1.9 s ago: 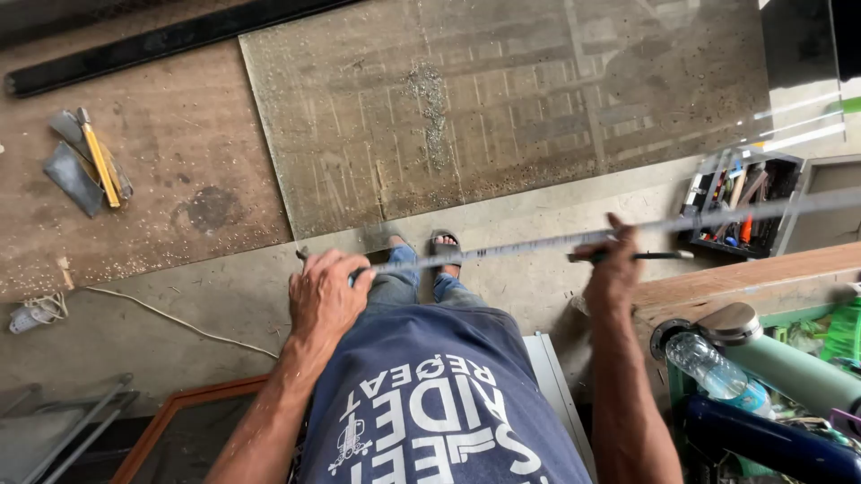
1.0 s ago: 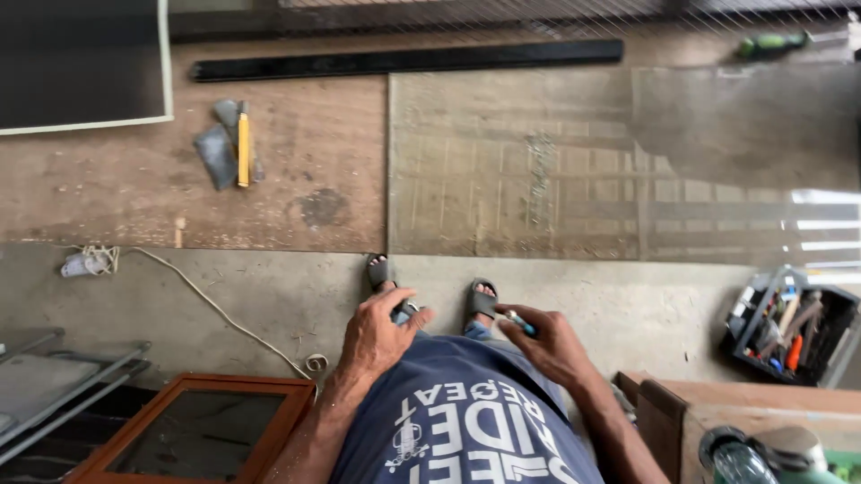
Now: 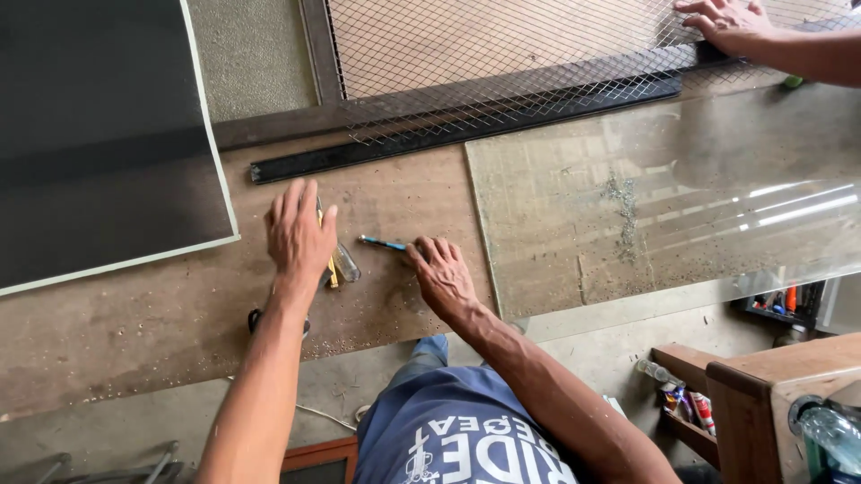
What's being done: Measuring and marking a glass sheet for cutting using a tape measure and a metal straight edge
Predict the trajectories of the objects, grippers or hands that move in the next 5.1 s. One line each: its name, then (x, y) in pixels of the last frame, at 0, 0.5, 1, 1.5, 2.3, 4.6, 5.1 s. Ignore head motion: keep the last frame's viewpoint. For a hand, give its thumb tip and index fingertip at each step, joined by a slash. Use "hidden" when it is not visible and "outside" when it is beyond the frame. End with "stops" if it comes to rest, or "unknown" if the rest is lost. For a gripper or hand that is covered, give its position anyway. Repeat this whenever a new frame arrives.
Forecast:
blue-handled glass cutter: (387, 245) (399, 247) (399, 245) (409, 251) (416, 251) stops
black metal straight edge: (468, 129) (468, 128) (472, 151) (438, 204) hidden (731, 319) (734, 314)
yellow glass cutter: (330, 266) (330, 266) (330, 266) (330, 266) hidden outside (750, 481)
left hand: (332, 210)/(314, 182) (323, 172)/(316, 147) (328, 211)/(324, 185) (290, 279)/(285, 250) unknown
right hand: (421, 268)/(409, 250) (439, 267)/(428, 251) (437, 268)/(429, 247) (432, 262)/(439, 241) (311, 235)/(326, 228) (743, 466)/(759, 471) (749, 458)/(766, 457)

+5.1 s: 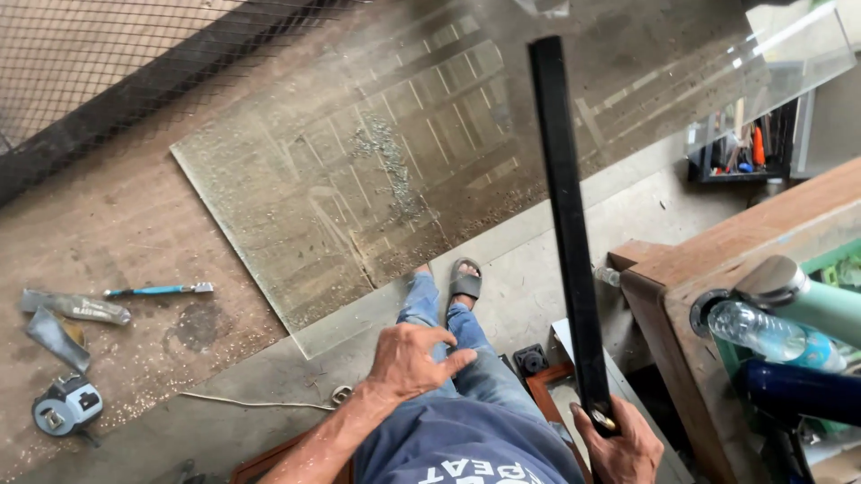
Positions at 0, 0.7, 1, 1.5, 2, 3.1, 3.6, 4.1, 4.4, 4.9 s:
black metal straight edge: (570, 235) (442, 248) (442, 231) (437, 221) (438, 220) (437, 228) stops
yellow glass cutter: (603, 419) (549, 420) (538, 397) (530, 386) stops
left hand: (474, 354)/(455, 343) (436, 233)/(387, 198) (436, 209)/(395, 159) (433, 201)/(394, 149) (435, 201)/(395, 148) (442, 222)/(394, 149) stops
right hand: (578, 405)/(599, 399) (534, 415)/(545, 387) (519, 391)/(541, 367) (514, 383)/(533, 360) stops

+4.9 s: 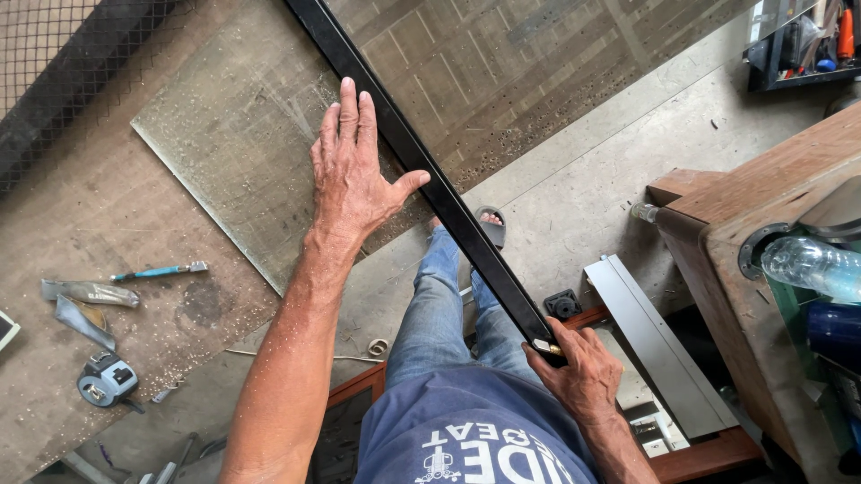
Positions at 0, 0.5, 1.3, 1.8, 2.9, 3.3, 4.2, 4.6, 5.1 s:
black metal straight edge: (432, 184) (431, 184) (432, 185) (427, 176) (424, 176) (429, 181) (432, 187) (449, 209) (437, 197)
yellow glass cutter: (546, 347) (547, 348) (545, 348) (549, 346) (547, 344) (546, 346) (558, 338) (559, 277) (505, 221)
left hand: (430, 176)/(365, 95) (430, 176)/(365, 95) (432, 175)/(364, 94) (430, 176)/(361, 93) (432, 182)/(364, 91) (432, 182)/(364, 95) (430, 182)/(362, 94) (421, 163)/(363, 94) (425, 166)/(408, 109)
right hand: (526, 341)/(549, 319) (526, 340)/(548, 318) (524, 341)/(547, 320) (529, 341)/(550, 318) (525, 343)/(548, 319) (526, 345)/(549, 320) (533, 349)/(560, 317) (553, 290)/(552, 267) (491, 200)/(490, 177)

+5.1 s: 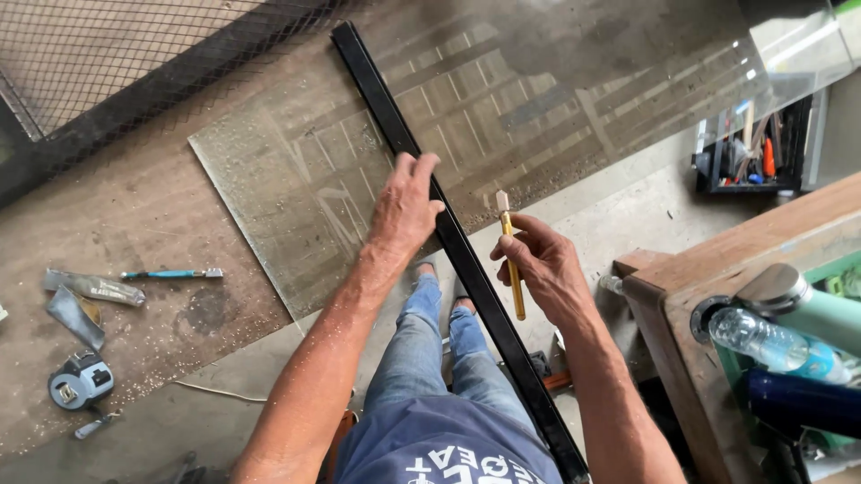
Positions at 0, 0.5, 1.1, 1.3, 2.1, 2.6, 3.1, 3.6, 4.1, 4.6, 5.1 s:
yellow glass cutter: (511, 255) (470, 217) (458, 212) (457, 211) (455, 208) (453, 208) (451, 207) (450, 208) (449, 207) (500, 206) (528, 194)
left hand: (442, 208)/(437, 161) (461, 184)/(448, 200) (455, 187)/(446, 203) (453, 188)/(444, 205) (454, 183)/(448, 200) (453, 185)/(449, 196) (450, 185)/(451, 197) (451, 184)/(448, 199) (449, 184)/(446, 199) (449, 184)/(446, 201) (460, 174)/(455, 190)
right hand: (504, 236)/(501, 220) (463, 198)/(453, 190) (480, 258)/(472, 258) (474, 253)/(464, 261) (467, 257)/(467, 266) (462, 256)/(450, 262) (463, 257)/(461, 268) (451, 256)/(445, 267) (465, 248)/(460, 221) (488, 206)/(494, 193) (513, 189)/(513, 184)

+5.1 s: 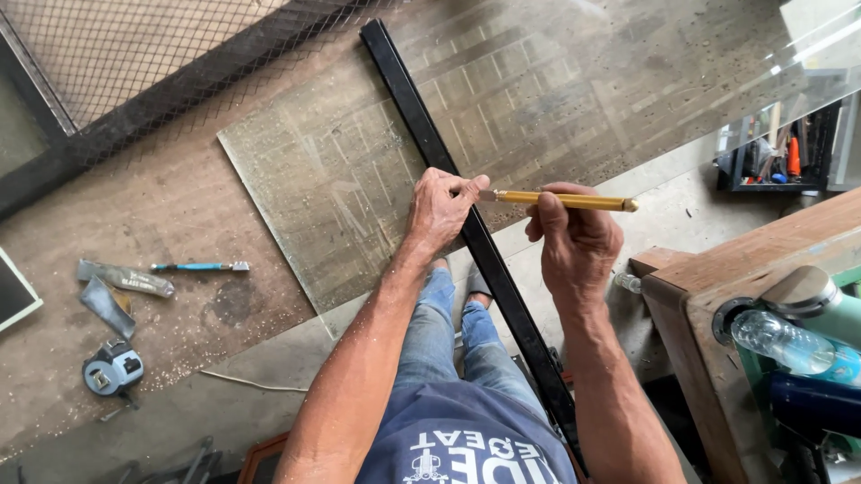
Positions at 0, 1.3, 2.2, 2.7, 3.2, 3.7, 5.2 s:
black metal straight edge: (474, 231) (473, 230) (457, 214) (459, 210) (458, 209) (462, 215) (469, 213)
yellow glass cutter: (560, 200) (526, 266) (510, 297) (510, 297) (512, 295) (513, 295) (519, 292)
left hand: (486, 177)/(480, 192) (479, 182)/(474, 191) (432, 163)/(396, 87) (438, 165)/(402, 85) (438, 166)/(403, 85) (442, 183)/(404, 84) (449, 180)/(409, 87)
right hand: (546, 195)/(545, 190) (515, 281)/(527, 271) (502, 298)/(506, 287) (501, 298)/(506, 286) (503, 296)/(506, 286) (505, 295)/(509, 286) (510, 292)/(511, 283)

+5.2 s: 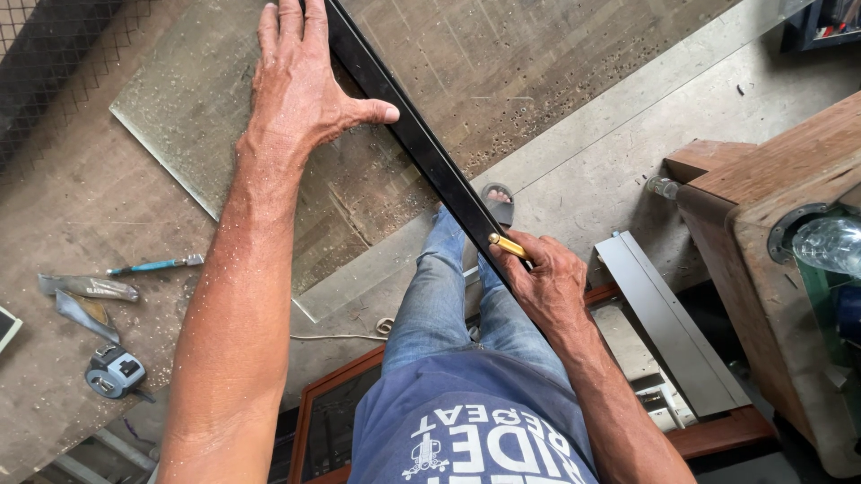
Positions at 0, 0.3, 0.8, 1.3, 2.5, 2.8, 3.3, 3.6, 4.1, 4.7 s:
yellow glass cutter: (510, 247) (510, 247) (509, 248) (509, 248) (547, 234) (625, 212) (602, 165) (525, 219) (507, 251) (510, 252)
right hand: (498, 250)/(500, 237) (498, 250)/(499, 237) (497, 252)/(499, 239) (497, 252)/(499, 241) (531, 238)/(526, 227) (598, 205)/(585, 189) (585, 146)/(568, 141) (513, 229)/(510, 214) (490, 250)/(498, 242) (493, 250)/(497, 242)

